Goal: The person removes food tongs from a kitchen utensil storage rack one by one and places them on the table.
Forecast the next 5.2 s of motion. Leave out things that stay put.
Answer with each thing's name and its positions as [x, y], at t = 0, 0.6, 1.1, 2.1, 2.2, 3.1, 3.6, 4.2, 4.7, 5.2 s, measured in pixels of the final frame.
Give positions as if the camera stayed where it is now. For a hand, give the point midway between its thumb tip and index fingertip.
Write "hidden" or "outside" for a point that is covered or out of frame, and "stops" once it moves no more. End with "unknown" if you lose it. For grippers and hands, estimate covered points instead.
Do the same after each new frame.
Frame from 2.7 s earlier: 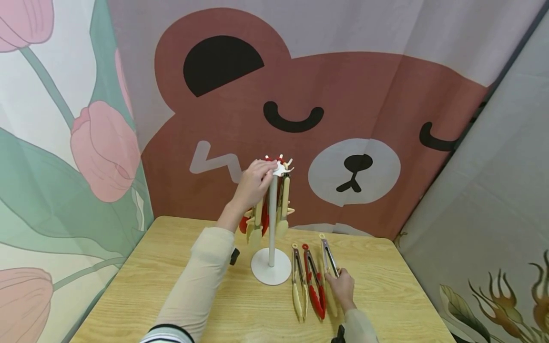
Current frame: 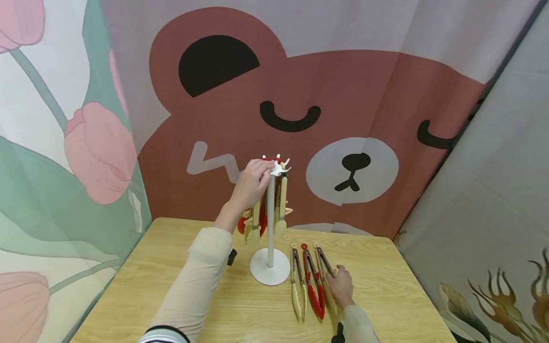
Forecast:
left hand: [275, 169] [276, 168] [271, 168] [262, 167] [262, 168] [268, 164] stops
right hand: [336, 270] [339, 271] [339, 271] [341, 271] [340, 271] [338, 266] [336, 260] [333, 250] [327, 240] [317, 236]

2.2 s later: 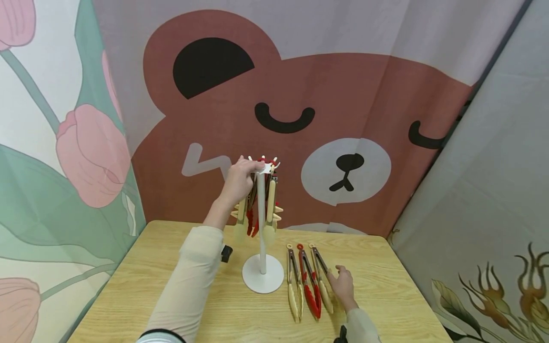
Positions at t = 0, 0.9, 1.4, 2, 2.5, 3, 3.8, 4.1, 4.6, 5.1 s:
right hand: [336, 270] [334, 265] [332, 259] [329, 250] [322, 240] [313, 236] [303, 228] [299, 226] [291, 220] [283, 218]

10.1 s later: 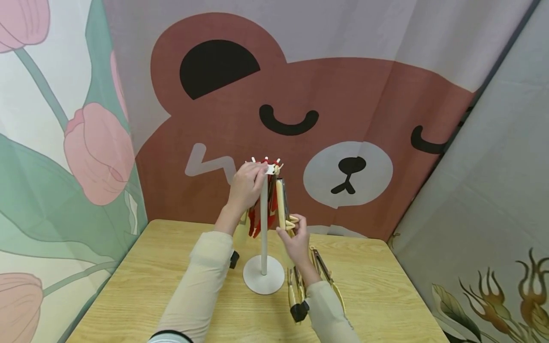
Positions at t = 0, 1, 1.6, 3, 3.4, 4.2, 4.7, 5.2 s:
cream silicone and steel tongs: [282, 214] [287, 211] [296, 211] [306, 235] [311, 239] [319, 248] [323, 252] [328, 256]
right hand: [286, 222] [290, 220] [298, 219] [307, 242] [312, 247] [321, 255] [325, 259] [330, 262]

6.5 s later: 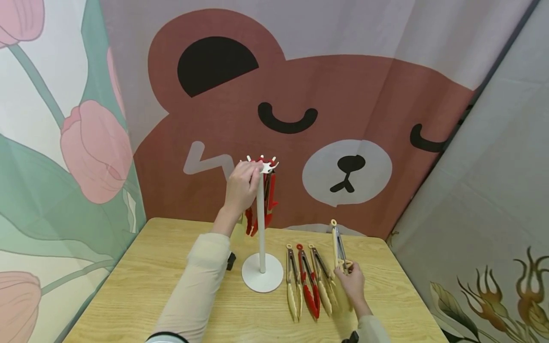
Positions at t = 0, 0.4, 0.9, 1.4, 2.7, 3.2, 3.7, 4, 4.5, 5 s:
cream silicone and steel tongs: [340, 259] [341, 261] [343, 263] [341, 268] [338, 273] stops

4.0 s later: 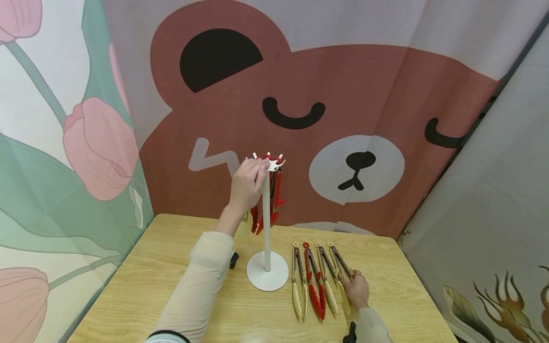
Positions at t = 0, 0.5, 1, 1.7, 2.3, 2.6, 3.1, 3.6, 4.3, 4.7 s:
left hand: [270, 166] [270, 166] [271, 165] [272, 165] [271, 164] [272, 166] [269, 167] [263, 173] [249, 193] [243, 211]

